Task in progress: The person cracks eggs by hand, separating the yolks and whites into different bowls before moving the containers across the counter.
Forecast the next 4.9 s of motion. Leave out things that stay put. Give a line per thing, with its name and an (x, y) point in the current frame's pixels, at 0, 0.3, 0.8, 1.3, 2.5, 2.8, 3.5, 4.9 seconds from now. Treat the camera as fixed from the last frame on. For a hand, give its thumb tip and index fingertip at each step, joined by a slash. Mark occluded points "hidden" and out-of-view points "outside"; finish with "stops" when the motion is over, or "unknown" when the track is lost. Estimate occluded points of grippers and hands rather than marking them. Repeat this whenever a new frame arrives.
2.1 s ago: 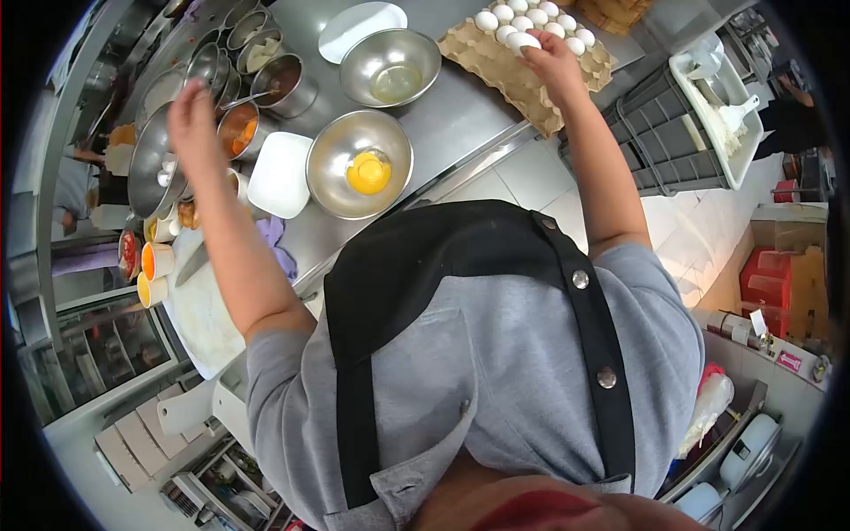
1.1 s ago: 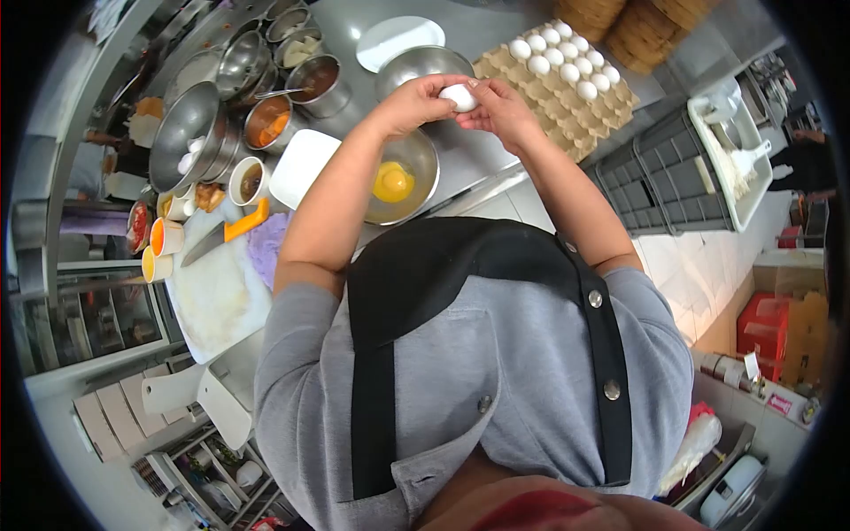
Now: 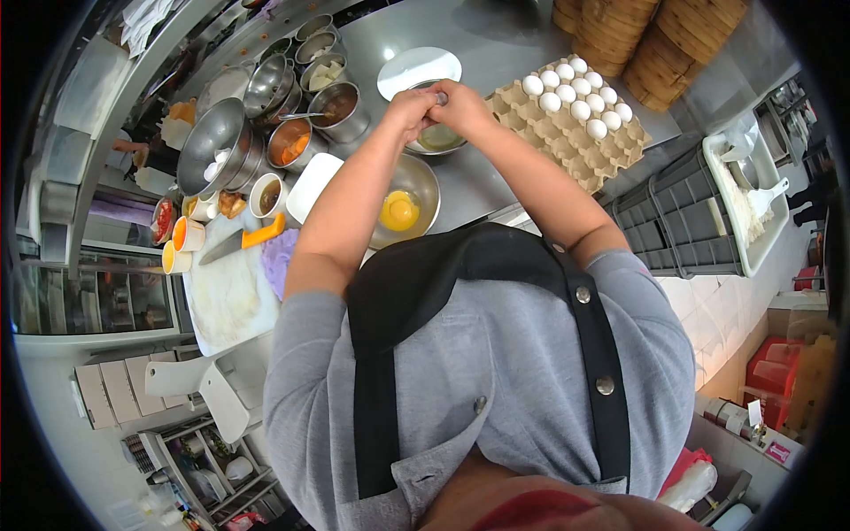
white egg: (440, 98) (437, 102) (436, 86) (436, 75) (416, 86) (427, 85) (441, 99) (419, 109)
left hand: (438, 99)/(445, 91) (433, 97)/(438, 96) (408, 90)/(420, 86) (413, 81)/(412, 66) (406, 83)/(411, 71) (412, 84)/(416, 71) (418, 94)/(424, 94) (379, 96)/(389, 81)
right hand: (431, 108)/(434, 91) (429, 108)/(433, 95) (453, 81)/(444, 74) (452, 74)/(448, 61) (441, 66)/(435, 41) (443, 83)/(444, 64) (454, 98)/(450, 91) (432, 103)/(426, 95)

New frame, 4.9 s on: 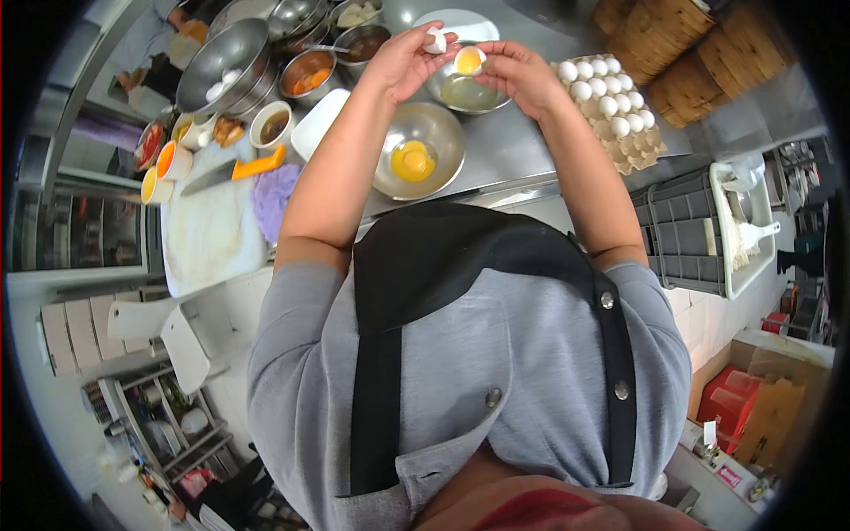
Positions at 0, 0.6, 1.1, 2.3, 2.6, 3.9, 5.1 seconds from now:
white egg: (467, 61) (396, 138) (185, 69) hidden hidden hidden hidden
white egg: (620, 126) (620, 126) (618, 122) (529, 163) (492, 88) (480, 59) (491, 30)
left hand: (432, 38)/(441, 27) (384, 111)/(410, 112) (169, 58)/(177, 53) (500, 111)/(518, 96) (492, 97)/(513, 78) (475, 48)/(480, 51) (462, 49)/(459, 33)
right hand: (486, 58)/(477, 49) (431, 130)/(421, 102) (609, 126)/(622, 114) (522, 172)/(536, 151) (514, 79)/(506, 80) (486, 57)/(480, 47) (504, 35)/(502, 19)

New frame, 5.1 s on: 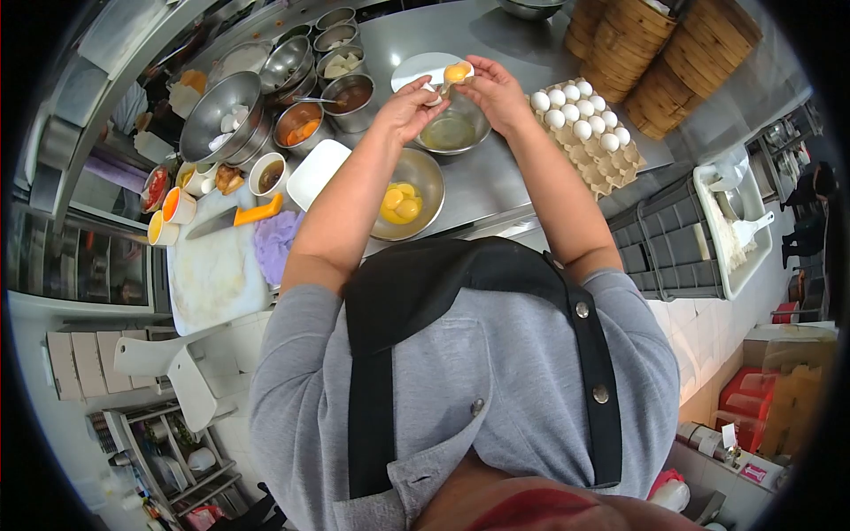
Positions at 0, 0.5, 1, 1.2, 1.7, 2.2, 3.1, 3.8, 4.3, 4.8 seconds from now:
white egg: (457, 73) (471, 60) (455, 74) (450, 73) (427, 78) (449, 77) (470, 51) (418, 159) (362, 153) hidden
left hand: (435, 94)/(431, 78) (431, 98)/(424, 80) (446, 84)/(435, 65) (440, 83)/(432, 65) (433, 80)/(427, 62) (443, 84)/(431, 64) (440, 98)/(435, 94) (372, 121)/(377, 98) (342, 142)/(365, 136) (183, 119)/(187, 119)
right hand: (469, 76)/(468, 60) (484, 63)/(484, 46) (466, 81)/(466, 57) (460, 79)/(458, 54) (475, 49)/(469, 22) (463, 88)/(460, 64) (477, 60)/(481, 40) (428, 163)/(416, 145) (424, 148)/(418, 119) (604, 144)/(615, 130)

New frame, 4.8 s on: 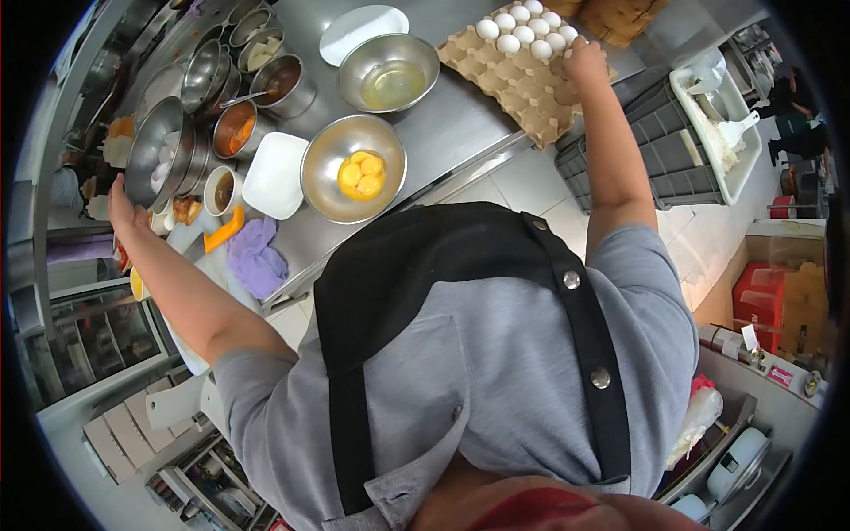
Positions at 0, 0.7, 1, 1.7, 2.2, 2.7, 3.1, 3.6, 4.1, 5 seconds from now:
white egg: (570, 54) (574, 50) (501, 122) (479, 131) (418, 92) (401, 77) (394, 66) (389, 59) (387, 62) (380, 52)
left hand: (119, 174)/(123, 172) (318, 54)/(317, 40) (380, 75)/(382, 65) (416, 82)/(424, 62) (416, 101)/(425, 77) (403, 86)/(400, 60) (395, 75)/(395, 53) (390, 62)/(395, 51) (391, 57)/(395, 53) (351, 53)/(365, 49)
right hand: (568, 61)/(577, 44) (586, 54)/(579, 43) (495, 134)/(503, 111) (473, 138)/(484, 121) (432, 73)/(424, 82) (411, 85)/(403, 62) (398, 77)/(397, 56) (388, 70)/(379, 48) (383, 68)/(378, 51) (396, 48)/(382, 42)

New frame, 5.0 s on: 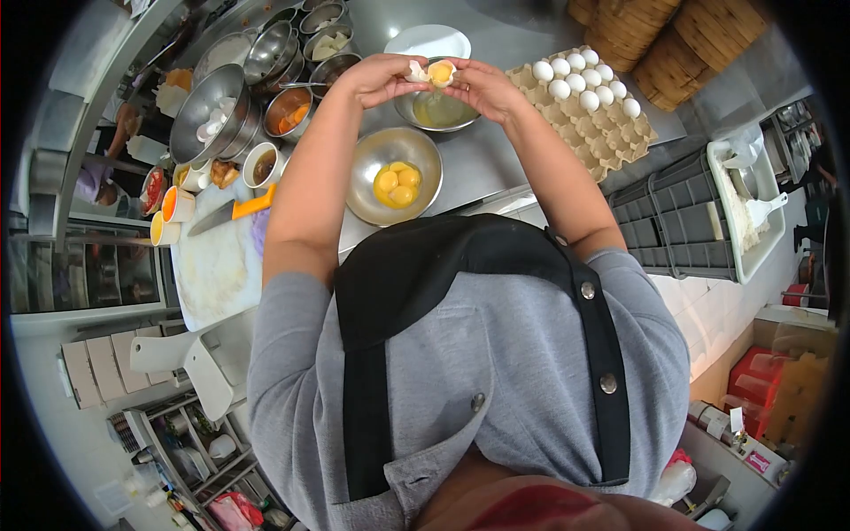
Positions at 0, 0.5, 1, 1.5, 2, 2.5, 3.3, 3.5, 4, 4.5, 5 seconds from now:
white egg: (440, 73) (459, 48) (460, 48) (437, 53) (418, 61) (451, 65) (469, 57) (467, 73) (416, 113) (365, 166) (175, 111)
left hand: (413, 68)/(426, 67) (412, 68)/(427, 61) (418, 70)/(430, 51) (416, 60)/(425, 50) (412, 59)/(417, 46) (438, 58)/(433, 49) (442, 76)/(436, 63) (432, 75)/(428, 67) (368, 135)/(382, 116) (350, 161)/(376, 149) (161, 106)/(172, 97)
right hand: (455, 72)/(443, 64) (477, 43)/(461, 37) (479, 47)/(469, 35) (451, 57)/(445, 34) (470, 22)/outside (459, 78)/(466, 56) (474, 69)/(483, 50) (472, 81)/(478, 65) (427, 125)/(427, 100) (384, 171)/(368, 144) (579, 101)/(586, 85)

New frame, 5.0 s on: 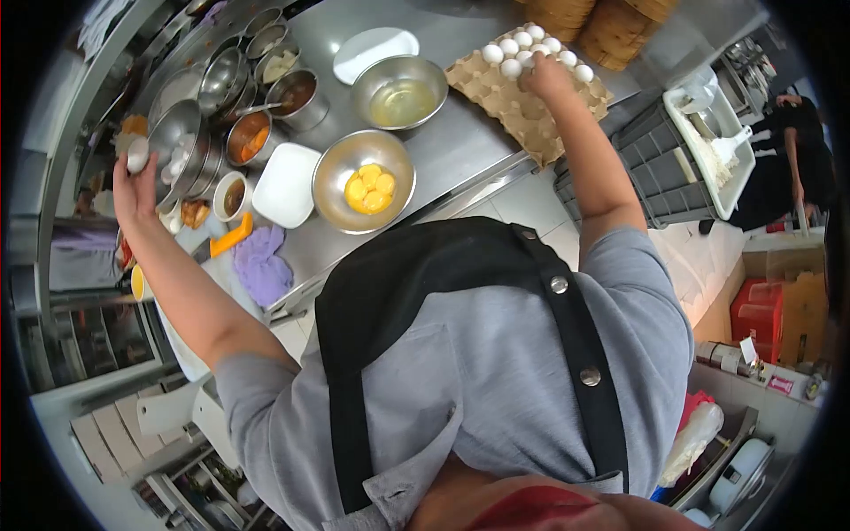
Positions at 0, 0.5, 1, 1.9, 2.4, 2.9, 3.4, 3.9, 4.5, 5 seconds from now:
white egg: (543, 64) (539, 61) (493, 162) (414, 83) (398, 77) (399, 79) (397, 71) (407, 48) (397, 57) (384, 62)
left hand: (123, 152)/(132, 142) (222, 104)/(224, 87) (412, 111)/(418, 98) (409, 87)/(423, 68) (398, 79)/(405, 66) (396, 80)/(403, 74) (372, 67)/(383, 66) (365, 77)/(363, 68) (382, 65)/(382, 52) (370, 66)/(373, 54)
right hand: (532, 75)/(536, 59) (534, 66)/(542, 55) (495, 172)/(490, 152) (423, 67)/(421, 70) (397, 88)/(395, 68) (397, 88)/(394, 74) (409, 72)/(401, 64) (423, 45)/(413, 36) (412, 57)/(404, 38) (401, 59)/(386, 40)

